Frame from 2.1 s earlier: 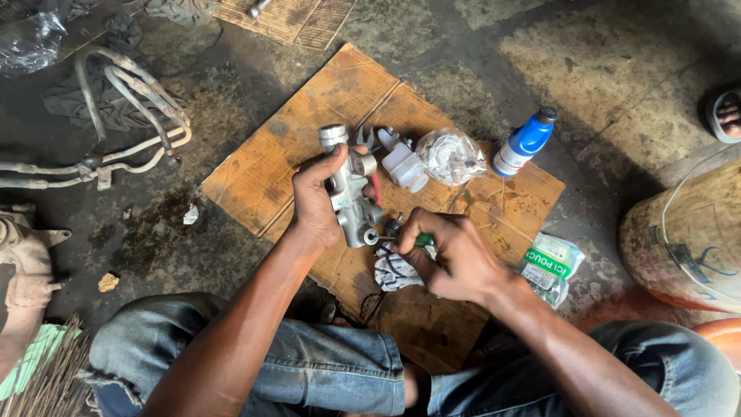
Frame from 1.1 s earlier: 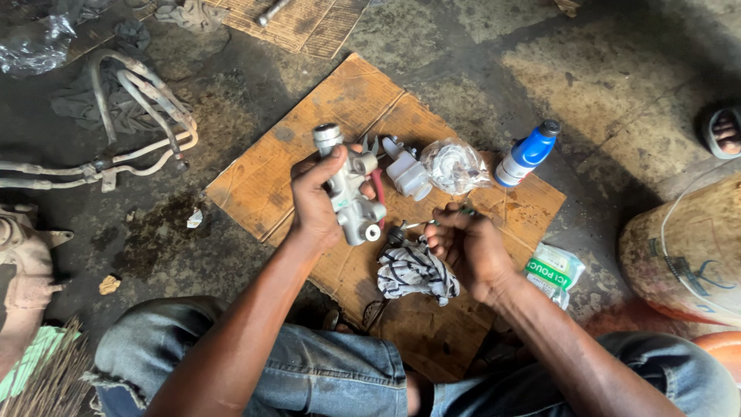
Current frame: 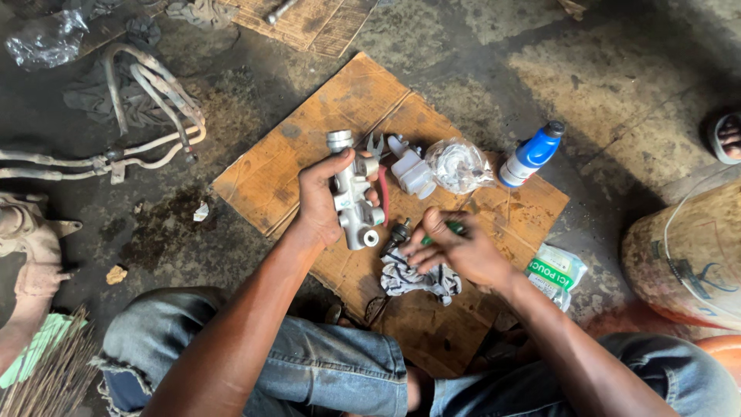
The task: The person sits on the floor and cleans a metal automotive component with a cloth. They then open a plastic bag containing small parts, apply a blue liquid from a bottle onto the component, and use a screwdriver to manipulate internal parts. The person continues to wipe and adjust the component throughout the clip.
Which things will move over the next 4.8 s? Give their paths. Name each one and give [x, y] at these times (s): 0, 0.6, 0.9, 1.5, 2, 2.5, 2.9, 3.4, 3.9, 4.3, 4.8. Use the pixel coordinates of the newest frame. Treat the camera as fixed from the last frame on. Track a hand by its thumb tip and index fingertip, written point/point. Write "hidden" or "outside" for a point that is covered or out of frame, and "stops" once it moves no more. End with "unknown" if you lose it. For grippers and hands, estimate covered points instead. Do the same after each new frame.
silver metal master cylinder: [352, 192] [355, 193] [362, 195] [360, 199] [351, 191] [358, 191] [373, 206] [355, 198] [353, 196] [356, 199] [359, 206]
small green-handled screwdriver: [438, 235] [404, 262] [428, 243] [448, 232] [464, 223] [415, 260] [416, 244] [429, 234] [429, 241] [429, 247] [411, 254]
white striped cloth: [417, 276] [417, 276] [417, 276] [417, 276] [417, 276] [417, 276] [384, 273] [399, 262] [389, 282] [383, 279] [387, 269]
left hand: [347, 154]/[364, 158] [347, 155]/[366, 159] [358, 163]/[382, 163] [359, 166]/[380, 168] [343, 151]/[367, 155] [360, 163]/[375, 162] [380, 176]/[386, 171] [351, 161]/[367, 166] [351, 160]/[366, 163] [355, 163]/[372, 167] [358, 170]/[380, 176]
right hand: [427, 216]/[414, 240] [385, 259]/[411, 261] [400, 233]/[409, 252] [373, 272]/[380, 261] [438, 205]/[437, 231] [419, 275]/[406, 260] [388, 257]/[396, 247] [413, 244]/[407, 236] [405, 287]/[396, 270] [404, 264]/[394, 255] [400, 267]/[382, 243]

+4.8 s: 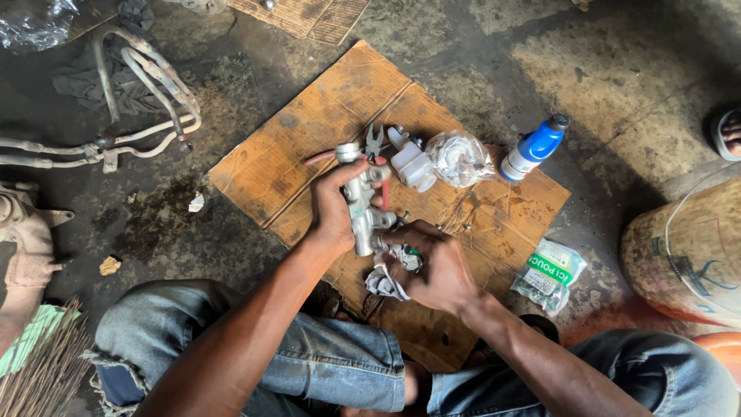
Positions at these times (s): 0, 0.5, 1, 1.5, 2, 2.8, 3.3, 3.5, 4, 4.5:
silver metal master cylinder: [359, 200] [370, 201] [377, 194] [394, 176] [380, 174] [385, 177] [384, 177] [387, 179] stops
small green-handled screwdriver: [412, 250] [427, 236] [420, 259] [440, 229] [462, 206] [451, 218] [458, 214] [449, 215] [452, 210] [444, 216]
white striped cloth: [390, 273] [393, 273] [388, 274] [411, 264] [414, 255] [410, 257] [410, 256] [410, 259] stops
left hand: [359, 163]/[381, 171] [372, 164]/[385, 169] [373, 161]/[397, 175] [399, 217]/[411, 202] [394, 219]/[395, 212] [401, 218]/[401, 215] [400, 217]/[401, 217] [404, 213]/[403, 218] [401, 222]/[405, 212] [397, 225]/[407, 224]
right hand: [400, 264]/[382, 239] [397, 253]/[396, 242] [407, 252]/[392, 239] [405, 235]/[423, 213] [494, 166]/[460, 186] [439, 212]/[429, 217] [448, 206]/[438, 214] [433, 211]/[424, 220] [461, 191]/[446, 208] [427, 214]/[416, 230]

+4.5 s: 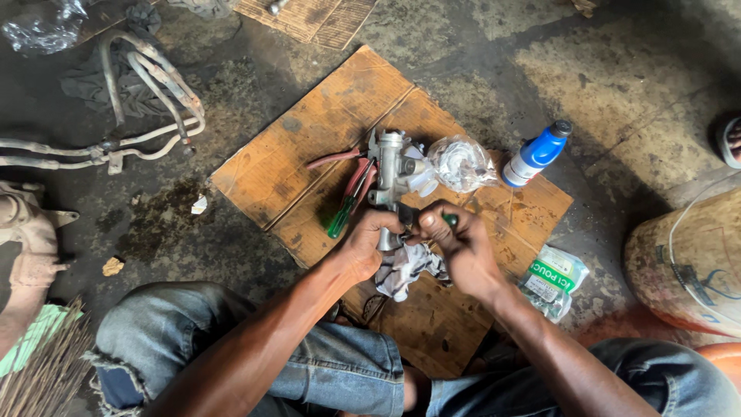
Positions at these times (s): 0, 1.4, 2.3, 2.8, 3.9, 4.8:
silver metal master cylinder: [390, 185] [379, 178] [403, 204] [373, 234] [378, 231] [374, 240]
small green-handled screwdriver: [445, 220] [434, 244] hidden hidden hidden hidden
left hand: [398, 229]/[407, 228] [393, 219]/[393, 205] [363, 171]/[393, 184] [370, 156]/[399, 152] [392, 185]/[394, 247] [392, 197]/[411, 192]
right hand: [427, 219]/[416, 234] [431, 251]/[423, 242] [414, 243]/[413, 243] [414, 238]/[410, 233] [406, 242]/[400, 236] [428, 215]/[429, 214]

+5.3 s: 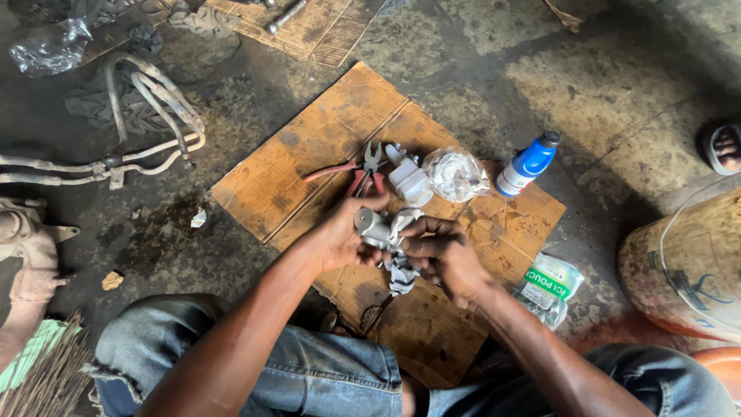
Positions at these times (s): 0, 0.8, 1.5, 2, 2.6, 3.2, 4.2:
silver metal master cylinder: [374, 227] [380, 222] [384, 220] [361, 206] [340, 204] [351, 191] [357, 208]
white striped cloth: [402, 257] [433, 266] [437, 261] [478, 262] [438, 304] [485, 343] [487, 340]
metal piston rod with dark collar: hidden hidden [386, 250] [386, 250] [386, 250] [386, 250] [437, 254]
left hand: [387, 195]/[390, 232] [383, 180]/[389, 182] [380, 198]/[388, 201] [330, 164]/[352, 174] [306, 155]/[319, 175] [315, 160]/[340, 171] [349, 228]/[374, 184]
right hand: [407, 245]/[405, 240] [423, 265]/[417, 262] [425, 234]/[424, 230] [453, 244]/[445, 230] [476, 283]/[456, 261] [452, 287]/[445, 269] [444, 256]/[453, 241]

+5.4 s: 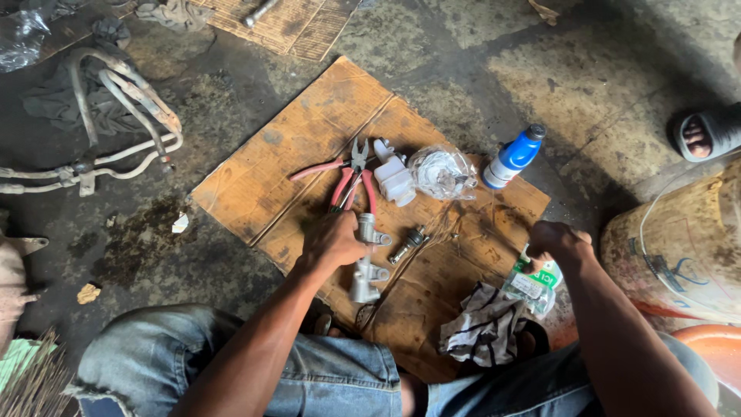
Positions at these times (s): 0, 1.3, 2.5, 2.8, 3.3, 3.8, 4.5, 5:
silver metal master cylinder: [366, 259] [354, 298] stops
white and green VCI pouch: [534, 281] [444, 263] [391, 242] [370, 240] [382, 262] [365, 248] [363, 219] [370, 212]
small yellow plastic bag: hidden hidden hidden hidden hidden [379, 224] [438, 178] [452, 221]
left hand: [370, 251]/[352, 237] [398, 228]/[387, 234] [381, 236]/[388, 221] [365, 203]/[365, 204] [384, 213]/[378, 212] [356, 201]/[348, 201] [357, 231]/[352, 222] [348, 233]/[345, 209]
right hand: [520, 263]/[536, 250] [471, 231]/[473, 221] [423, 235]/[424, 219] [436, 233]/[432, 223] [394, 239]/[387, 224] [412, 252]/[387, 240] [470, 178]/[457, 175] [463, 204]/[442, 193]

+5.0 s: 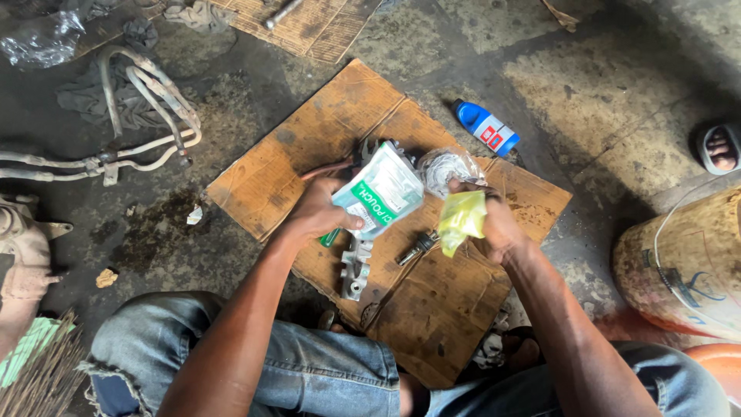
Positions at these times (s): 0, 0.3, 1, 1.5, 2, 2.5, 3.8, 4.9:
white and green VCI pouch: [380, 192] [386, 226] [350, 179] [365, 198] [362, 205] [374, 213] [262, 173] [266, 174]
small yellow plastic bag: [462, 220] [433, 263] [471, 227] [468, 234] [460, 238] [439, 259] [435, 247] [377, 206]
black piston with rubber seals: hidden hidden [438, 197] [452, 204] [462, 206] [433, 224] [433, 213] hidden
left hand: [359, 227]/[357, 204] [366, 245]/[370, 219] [335, 185]/[339, 177] [345, 193]/[350, 185] [346, 198]/[356, 193] [367, 207]/[368, 194] [286, 185]/[294, 189] [371, 196]/[378, 198]
right hand: [474, 204]/[454, 193] [433, 245]/[409, 224] [466, 195]/[452, 198] [469, 210]/[455, 200] [452, 212]/[460, 198] [409, 238]/[406, 218] [420, 215]/[410, 208] [432, 226]/[416, 217]

